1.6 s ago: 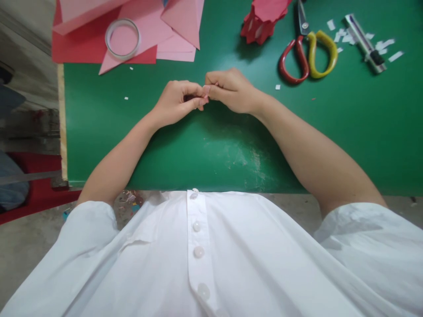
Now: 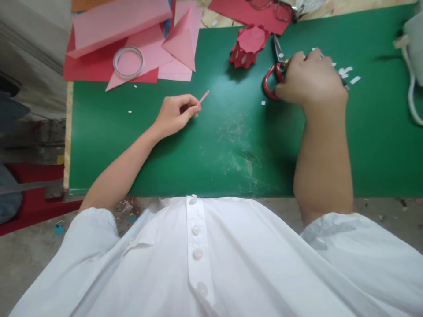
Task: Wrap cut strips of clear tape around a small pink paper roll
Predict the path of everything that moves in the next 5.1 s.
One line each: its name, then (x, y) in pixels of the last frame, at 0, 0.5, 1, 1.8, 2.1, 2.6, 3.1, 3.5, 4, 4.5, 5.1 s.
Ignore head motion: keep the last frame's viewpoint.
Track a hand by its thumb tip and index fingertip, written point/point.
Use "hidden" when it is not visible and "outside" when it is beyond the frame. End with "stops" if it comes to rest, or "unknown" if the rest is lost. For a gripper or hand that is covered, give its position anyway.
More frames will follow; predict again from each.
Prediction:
small pink paper roll: (202, 100) (135, 74) (139, 74) (190, 94) (199, 102) (202, 107) (202, 109) (203, 105) (186, 85) stops
roll of tape: (128, 63) (128, 60) (137, 63) (199, 101) (201, 96) (193, 98) (193, 98) (199, 98) (193, 94) (190, 98) (190, 100)
scissors with red and yellow handles: (282, 66) (282, 63) (301, 48) (223, 73) (222, 77) (222, 83) (221, 88) (231, 74) (234, 73) (224, 92) (225, 95)
left hand: (204, 105)/(198, 112) (148, 71)/(133, 78) (152, 72)/(140, 80) (195, 104)/(191, 107) (201, 114)/(198, 114) (205, 118)/(201, 119) (204, 116)/(202, 118) (208, 120)/(203, 117) (193, 96)/(192, 99) (192, 93)/(191, 97) (192, 97)/(190, 96)
right hand: (282, 86)/(296, 61) (275, 90)/(298, 60) (299, 72)/(309, 55) (200, 101)/(223, 91) unknown

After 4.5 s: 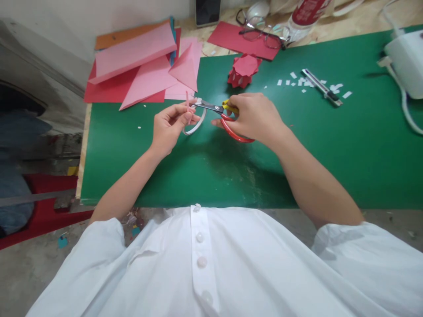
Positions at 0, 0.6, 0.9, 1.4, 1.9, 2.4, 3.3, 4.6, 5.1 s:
small pink paper roll: (188, 104) (190, 104) (191, 105) (168, 96) (186, 108) (194, 114) (197, 117) (201, 121) (202, 123)
roll of tape: (194, 117) (193, 118) (194, 119) (158, 94) (163, 112) stops
scissors with red and yellow handles: (223, 111) (224, 113) (227, 110) (229, 102) (225, 111) (223, 116) stops
left hand: (195, 113)/(194, 115) (195, 116)/(194, 114) (197, 117)/(195, 113) (173, 98)/(172, 99) (190, 115)/(188, 119) (196, 119)/(194, 123) (205, 121)/(201, 129) (206, 124)/(208, 129) (205, 129)/(208, 130)
right hand: (215, 122)/(233, 116) (214, 122)/(240, 118) (218, 119)/(244, 114) (225, 106)/(238, 101) (229, 113)/(232, 106) (226, 119)/(229, 111) (209, 119)/(207, 119) (203, 127)/(198, 128) (205, 128)/(202, 131)

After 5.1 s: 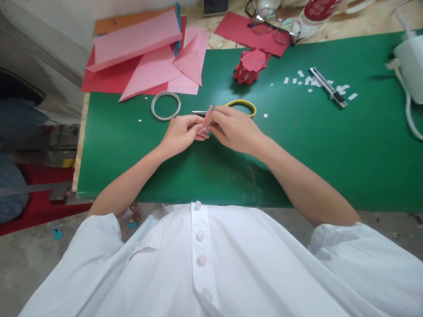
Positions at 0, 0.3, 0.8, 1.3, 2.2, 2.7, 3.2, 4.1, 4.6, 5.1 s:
small pink paper roll: (206, 119) (207, 122) (207, 123) (205, 122) (205, 118) (210, 127) (214, 135) (213, 138) (214, 138) (211, 135)
left hand: (208, 125)/(212, 126) (204, 128)/(212, 129) (204, 129)/(212, 130) (202, 127)/(209, 122) (205, 127)/(208, 123) (219, 136)/(213, 136) (222, 137)/(215, 140) (215, 142)/(214, 141) (220, 141)/(216, 142) (221, 138)/(214, 141)
right hand: (209, 124)/(205, 127) (208, 125)/(206, 128) (207, 127)/(206, 128) (205, 126)/(206, 128) (207, 122)/(209, 129) (215, 129)/(216, 136) (219, 131)/(220, 138) (217, 136)/(217, 141) (220, 136)/(219, 142) (222, 133)/(224, 139)

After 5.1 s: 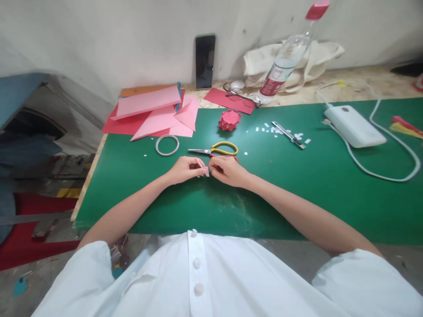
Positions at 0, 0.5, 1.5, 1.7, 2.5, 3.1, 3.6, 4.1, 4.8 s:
left hand: (210, 171)/(205, 174) (210, 165)/(202, 169) (211, 160)/(203, 166) (211, 162)/(203, 166) (211, 165)/(206, 164) (209, 168)/(200, 168) (213, 167)/(200, 171) (212, 172)/(205, 171) (214, 175)/(201, 174)
right hand: (212, 167)/(213, 172) (271, 139)/(271, 143) (205, 167)/(209, 172) (205, 166)/(208, 172) (205, 164)/(205, 170) (204, 167)/(210, 175) (204, 170)/(205, 177) (205, 171)/(210, 179) (205, 174)/(207, 183)

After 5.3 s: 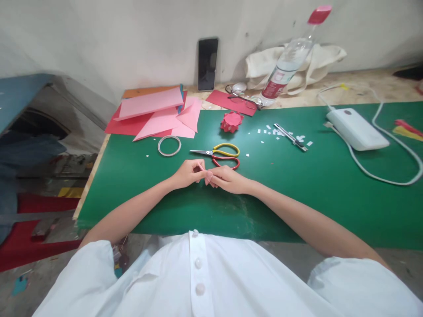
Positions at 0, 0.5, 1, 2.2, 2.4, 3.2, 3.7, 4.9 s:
left hand: (216, 174)/(201, 175) (217, 176)/(201, 176) (217, 175)/(204, 178) (212, 167)/(205, 166) (213, 168)/(207, 169) (203, 154)/(201, 158) (201, 154)/(197, 161) (196, 159)/(199, 163)
right hand: (205, 174)/(208, 186) (207, 178)/(207, 186) (208, 178)/(209, 186) (208, 172)/(212, 180) (208, 172)/(212, 180) (209, 169)/(218, 181) (211, 169)/(220, 181) (213, 163)/(217, 179)

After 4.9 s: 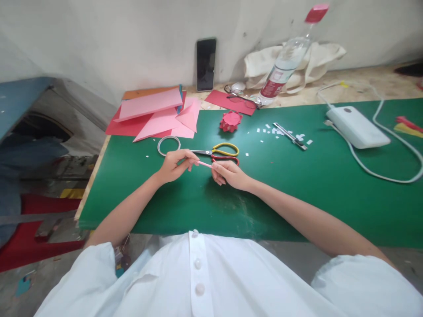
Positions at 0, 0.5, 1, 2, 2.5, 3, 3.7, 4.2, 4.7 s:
small pink paper roll: (206, 165) (199, 185) (200, 185) stops
roll of tape: (169, 146) (169, 145) (181, 144) (190, 152) (199, 155) (198, 155) (195, 155) (183, 151) (180, 154)
scissors with red and yellow handles: (213, 153) (213, 153) (215, 154) (225, 155) (224, 155) (223, 157) (223, 158) (226, 151) (225, 151)
left hand: (195, 159)/(198, 163) (174, 152)/(172, 152) (180, 154)/(185, 148) (194, 161)/(193, 149) (199, 169)/(205, 155) (201, 168)/(205, 157) (194, 167)/(198, 163) (185, 163)/(191, 161) (200, 182)/(204, 181)
right hand: (211, 163)/(217, 178) (204, 187)/(213, 183) (230, 161)/(221, 152) (219, 157)/(226, 150) (218, 158)/(225, 149) (220, 158)/(225, 153) (222, 157)/(226, 155) (225, 155)/(231, 150) (225, 156)/(228, 150)

